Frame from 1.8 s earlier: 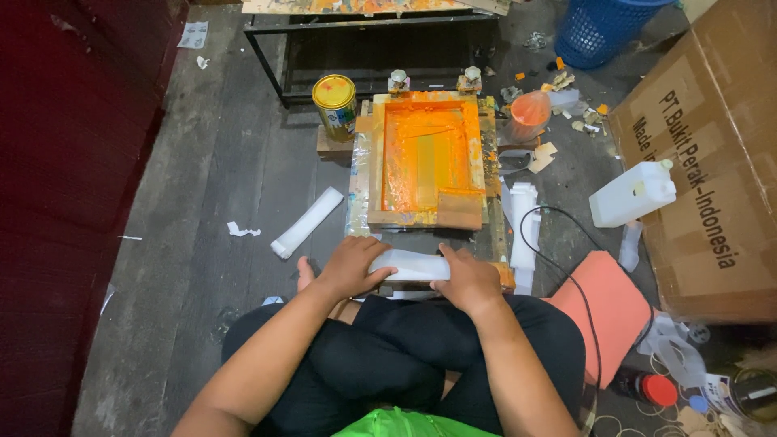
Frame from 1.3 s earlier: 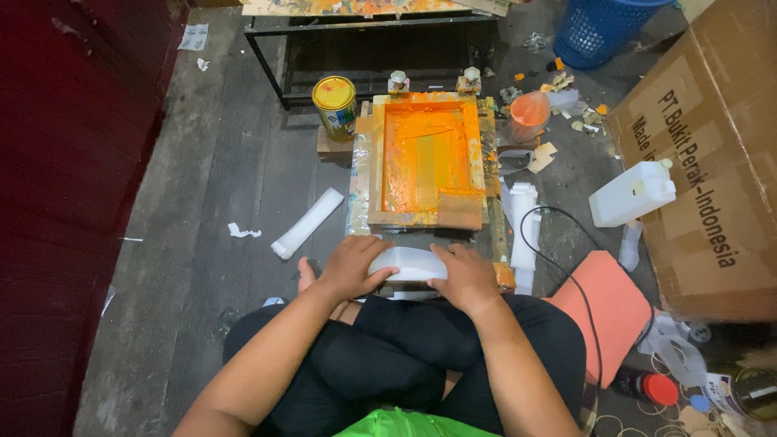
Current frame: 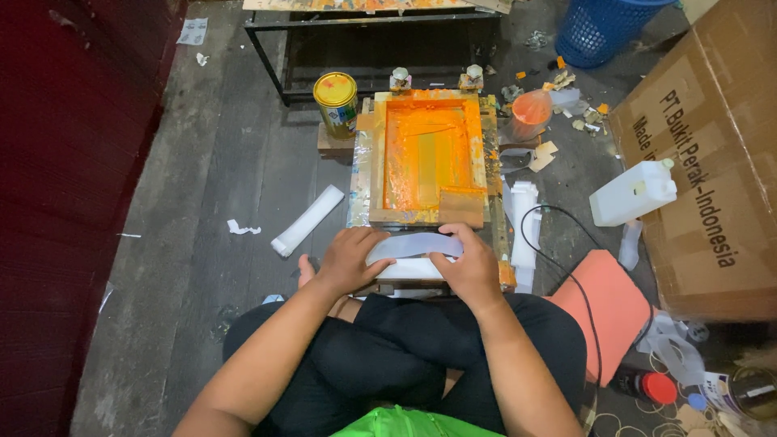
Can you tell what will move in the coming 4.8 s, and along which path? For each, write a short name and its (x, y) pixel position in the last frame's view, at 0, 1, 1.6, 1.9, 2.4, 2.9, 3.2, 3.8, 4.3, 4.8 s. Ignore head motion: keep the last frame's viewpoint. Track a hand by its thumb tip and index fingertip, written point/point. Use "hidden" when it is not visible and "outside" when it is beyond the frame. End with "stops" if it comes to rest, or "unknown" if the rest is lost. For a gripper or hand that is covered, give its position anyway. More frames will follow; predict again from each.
left hand: (392, 260)/(389, 235) (390, 259)/(389, 234) (389, 257)/(388, 233) (390, 258)/(388, 233) (388, 257)/(387, 233) (386, 255)/(387, 234) (387, 258)/(387, 235) (380, 249)/(379, 237) (373, 237)/(372, 226) (377, 241)/(377, 233)
right hand: (434, 248)/(443, 230) (445, 242)/(446, 228) (440, 244)/(440, 230) (441, 243)/(441, 231) (440, 243)/(440, 232) (446, 239)/(444, 225) (453, 237)/(456, 221) (454, 233)/(457, 218) (462, 231)/(465, 219) (437, 242)/(438, 241)

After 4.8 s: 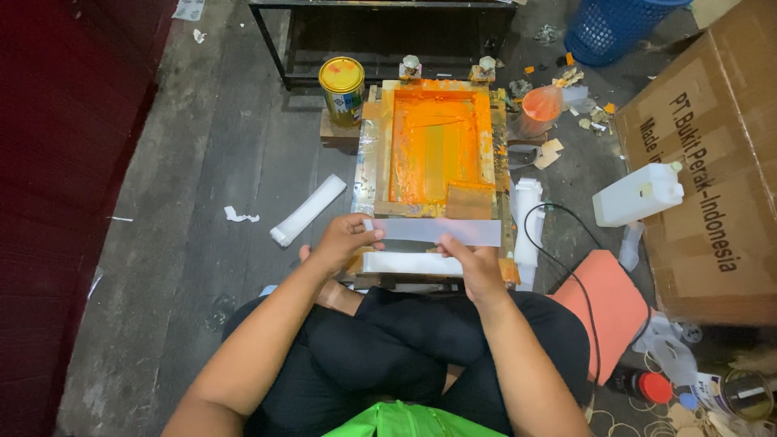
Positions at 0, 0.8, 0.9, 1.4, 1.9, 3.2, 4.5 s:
translucent white plastic strip: (432, 231) (451, 257) (448, 255) (431, 241) (415, 230) (404, 221) (404, 221)
left hand: (383, 234)/(382, 226) (396, 259)/(397, 253) (396, 257)/(396, 250) (384, 237)/(387, 230) (363, 227)/(369, 220) (356, 219)/(363, 215) (359, 219)/(368, 212)
right hand: (444, 237)/(445, 236) (412, 251)/(408, 241) (416, 250)/(409, 239) (434, 240)/(428, 229) (439, 237)/(436, 226) (435, 239)/(433, 226) (433, 240)/(433, 227)

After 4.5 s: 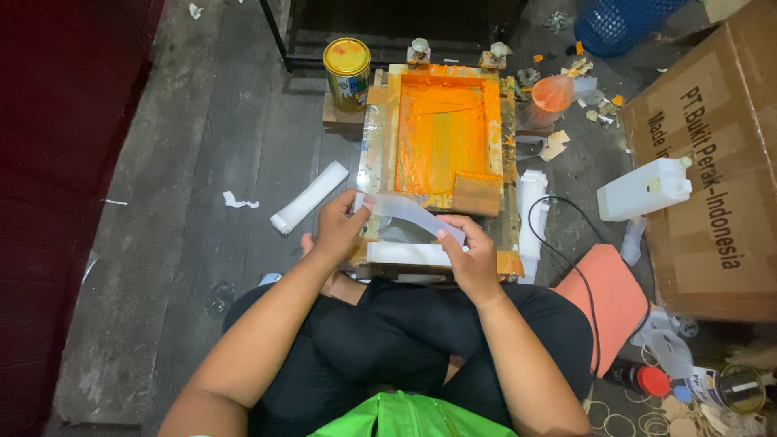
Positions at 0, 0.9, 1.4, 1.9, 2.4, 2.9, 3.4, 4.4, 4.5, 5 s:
translucent white plastic strip: (412, 211) (420, 212) (418, 211) (418, 213) (407, 204) (384, 203) (367, 215) (304, 185) (296, 186) (300, 193)
left hand: (365, 208)/(374, 201) (374, 209)/(376, 207) (382, 212)/(384, 213) (372, 201)/(370, 197) (354, 191)/(354, 187) (335, 188)/(331, 179) (311, 201)/(315, 182) (268, 208)/(272, 205) (272, 209)/(272, 208) (270, 212)/(271, 212)
right hand: (442, 232)/(441, 219) (461, 225)/(452, 214) (463, 223)/(456, 211) (458, 223)/(458, 213) (464, 219)/(451, 207) (439, 224)/(437, 216) (418, 238)/(417, 237) (338, 168)/(331, 165) (329, 166)/(317, 165) (326, 181)/(325, 178)

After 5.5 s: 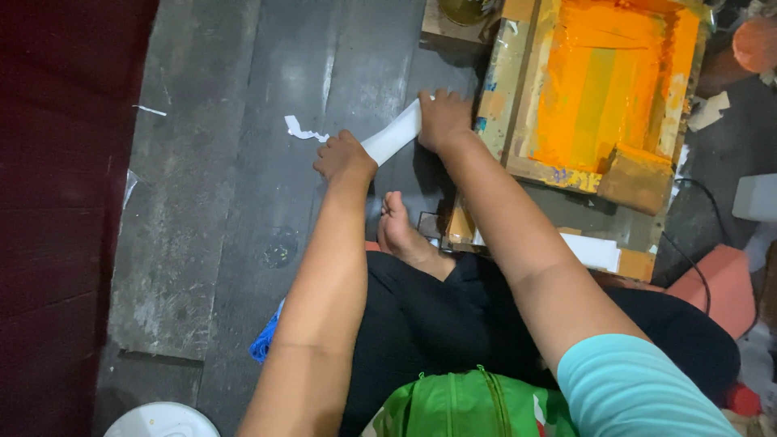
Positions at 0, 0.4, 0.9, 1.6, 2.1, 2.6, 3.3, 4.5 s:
left hand: (363, 165)/(344, 145) (359, 165)/(348, 152) (361, 164)/(355, 152) (371, 161)/(357, 148) (391, 154)/(357, 141) (550, 259)/(555, 205) (533, 260)/(534, 231) (535, 267)/(542, 237)
right hand: (426, 129)/(424, 101) (427, 129)/(419, 110) (426, 127)/(419, 110) (410, 120)/(400, 83) (526, 219)/(557, 171) (590, 269)/(601, 221) (580, 275)/(580, 240) (586, 269)/(586, 251)

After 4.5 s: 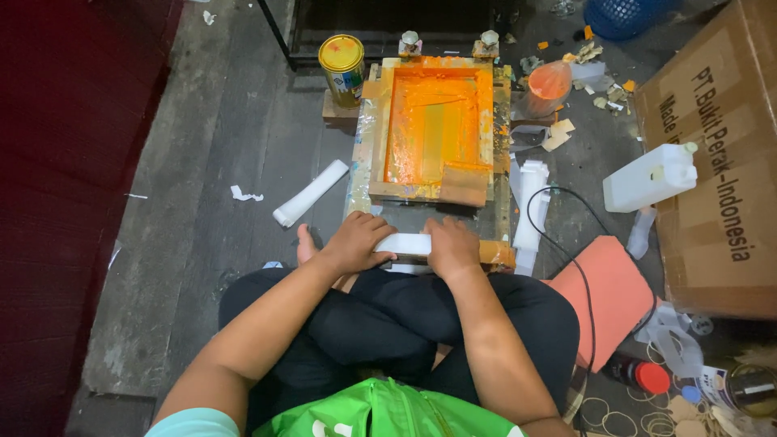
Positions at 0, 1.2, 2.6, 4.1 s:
translucent white plastic strip: (410, 244) (400, 210) (407, 206) (433, 236)
left hand: (395, 257)/(395, 232) (357, 197)/(355, 182) (353, 196)/(354, 192) (385, 224)/(381, 226)
right hand: (432, 252)/(431, 238) (421, 229)/(421, 203) (443, 203)/(455, 183) (392, 229)/(386, 216)

